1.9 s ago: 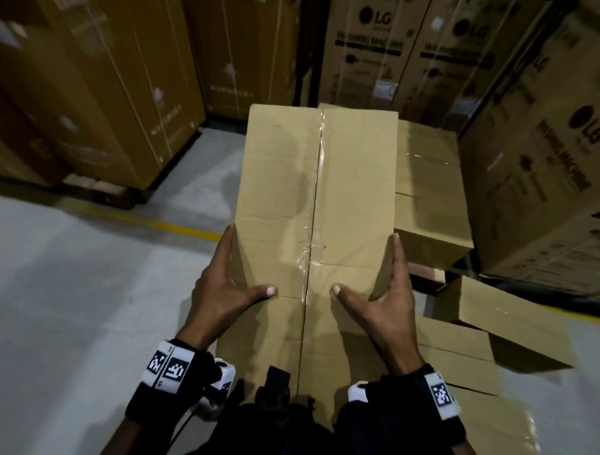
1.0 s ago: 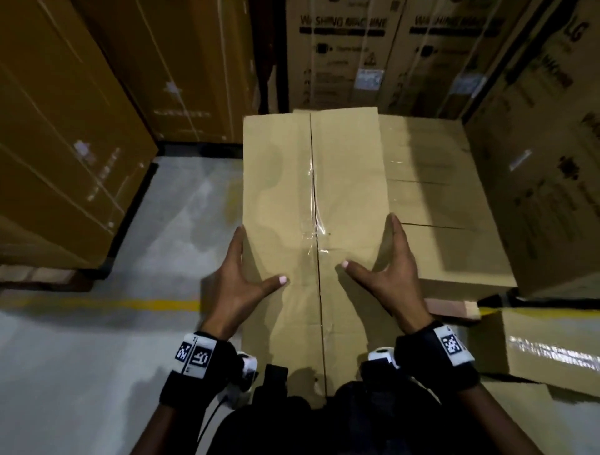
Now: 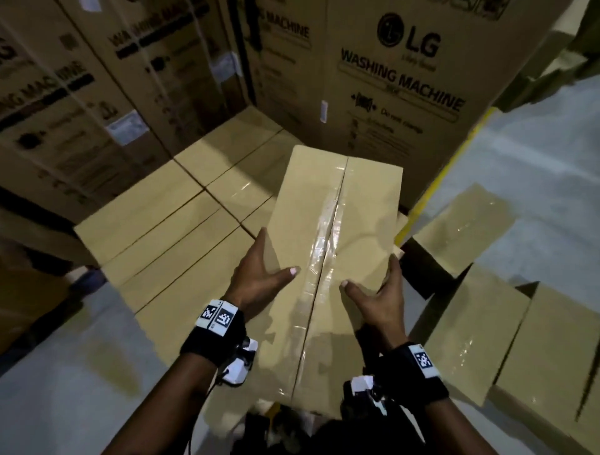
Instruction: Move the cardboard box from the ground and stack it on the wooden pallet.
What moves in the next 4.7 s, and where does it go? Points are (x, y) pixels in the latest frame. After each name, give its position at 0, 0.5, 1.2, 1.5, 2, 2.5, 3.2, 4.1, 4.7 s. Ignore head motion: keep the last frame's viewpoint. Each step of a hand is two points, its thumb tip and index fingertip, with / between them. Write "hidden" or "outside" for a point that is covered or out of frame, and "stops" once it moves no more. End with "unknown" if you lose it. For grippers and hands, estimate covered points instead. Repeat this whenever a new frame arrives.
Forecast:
taped brown cardboard box: (323, 263) (370, 251) (349, 243) (360, 243) (377, 241) (362, 233) (363, 228) (351, 222) (351, 222)
left hand: (299, 269)/(268, 227) (353, 222)/(333, 197) (298, 250)/(272, 245) (300, 267)/(279, 254) (311, 273)/(293, 248) (296, 262)/(275, 240) (305, 271)/(276, 241) (297, 398)/(299, 366) outside/(444, 453)
right hand: (345, 282)/(383, 251) (368, 252)/(402, 242) (343, 288)/(370, 276) (337, 291)/(358, 281) (343, 286)/(367, 291) (336, 279)/(353, 277) (338, 282)/(366, 266) (366, 385)/(413, 362) outside

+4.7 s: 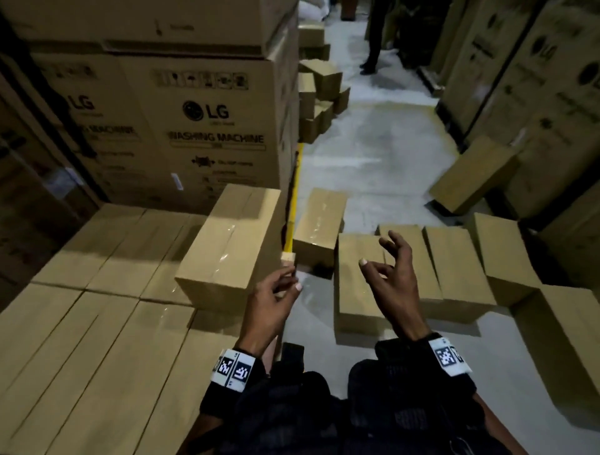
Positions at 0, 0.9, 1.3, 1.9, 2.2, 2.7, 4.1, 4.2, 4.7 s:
taped brown cardboard box: (565, 340) (565, 340) (565, 340) (565, 340) (565, 340) (565, 340) (560, 335) (560, 333) (556, 331)
left hand: (297, 285)/(294, 266) (451, 249)/(445, 237) (481, 209)/(480, 202) (567, 237)/(564, 234) outside/(595, 251) (576, 298)/(560, 285) (573, 346)/(554, 315) (572, 344)/(554, 315) (565, 338)/(535, 314)
right hand: (362, 261)/(389, 230) (523, 259)/(545, 243) (556, 222)/(580, 213) outside outside outside outside outside outside

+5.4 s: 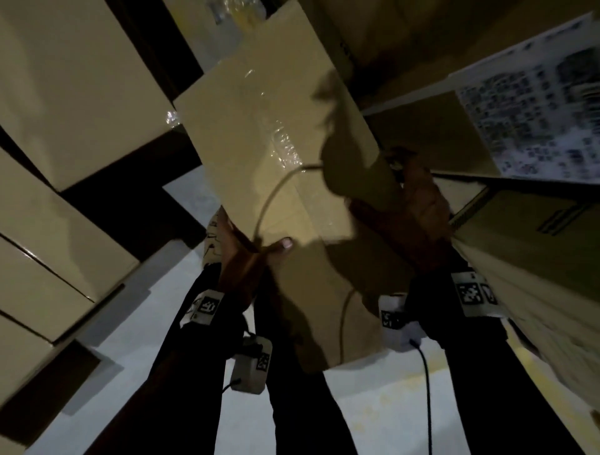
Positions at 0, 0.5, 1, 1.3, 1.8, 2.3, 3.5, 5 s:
taped brown cardboard box: (295, 188) (118, 272) hidden hidden hidden hidden hidden outside
left hand: (294, 231)/(266, 221) (119, 398)/outside unknown
right hand: (351, 194)/(388, 156) (325, 446)/(473, 240) unknown

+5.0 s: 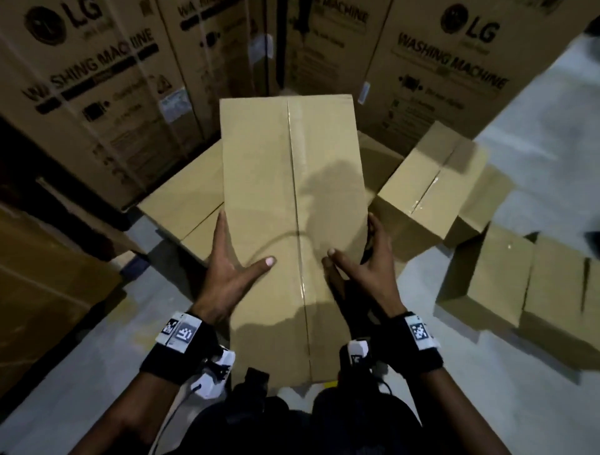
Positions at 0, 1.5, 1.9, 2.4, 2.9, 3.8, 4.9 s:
taped brown cardboard box: (298, 235) (323, 191) (318, 192) (324, 181) (353, 155) (370, 143) (371, 144)
left hand: (274, 260)/(223, 211) (299, 191)/(296, 159) (282, 214)/(285, 178) (268, 232)/(273, 193) (303, 189)/(305, 166) (324, 171)/(319, 152) (327, 175)/(321, 147)
right hand: (332, 251)/(369, 214) (330, 205)/(358, 199) (312, 227)/(345, 219) (297, 251)/(331, 225) (335, 215)/(355, 199) (364, 200)/(373, 183) (371, 202)/(376, 183)

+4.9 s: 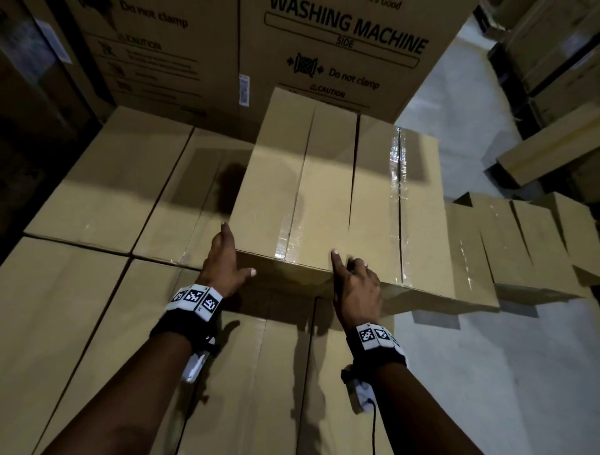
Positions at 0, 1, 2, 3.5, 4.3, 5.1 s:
left hand: (252, 269)/(223, 223) outside unknown
right hand: (339, 285)/(335, 251) outside unknown

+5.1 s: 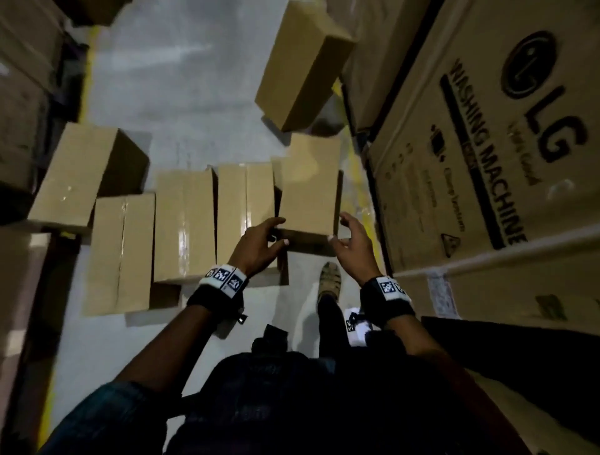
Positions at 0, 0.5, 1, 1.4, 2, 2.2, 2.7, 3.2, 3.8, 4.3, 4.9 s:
taped brown cardboard box: (310, 188) (310, 188) (310, 193) (311, 188) (330, 198) (330, 207) (334, 201) (327, 201) (322, 206) (329, 215) (330, 208)
left hand: (288, 243)/(284, 221) (302, 227)/(287, 211) (300, 227)/(282, 215) (306, 219)/(278, 209) (313, 224)/(296, 238) (312, 230)/(300, 246) (327, 222)/(316, 234) (333, 201)/(313, 197) (319, 209)/(304, 199) (319, 226)/(302, 212) (319, 218)/(298, 194)
right hand: (332, 238)/(340, 214) (330, 217)/(337, 205) (319, 225)/(326, 217) (316, 226)/(327, 222) (333, 243)/(350, 240) (336, 248)/(350, 247) (347, 206)/(355, 211) (338, 218)/(337, 218) (347, 217)/(353, 222) (346, 232)/(357, 227) (368, 201)/(363, 201)

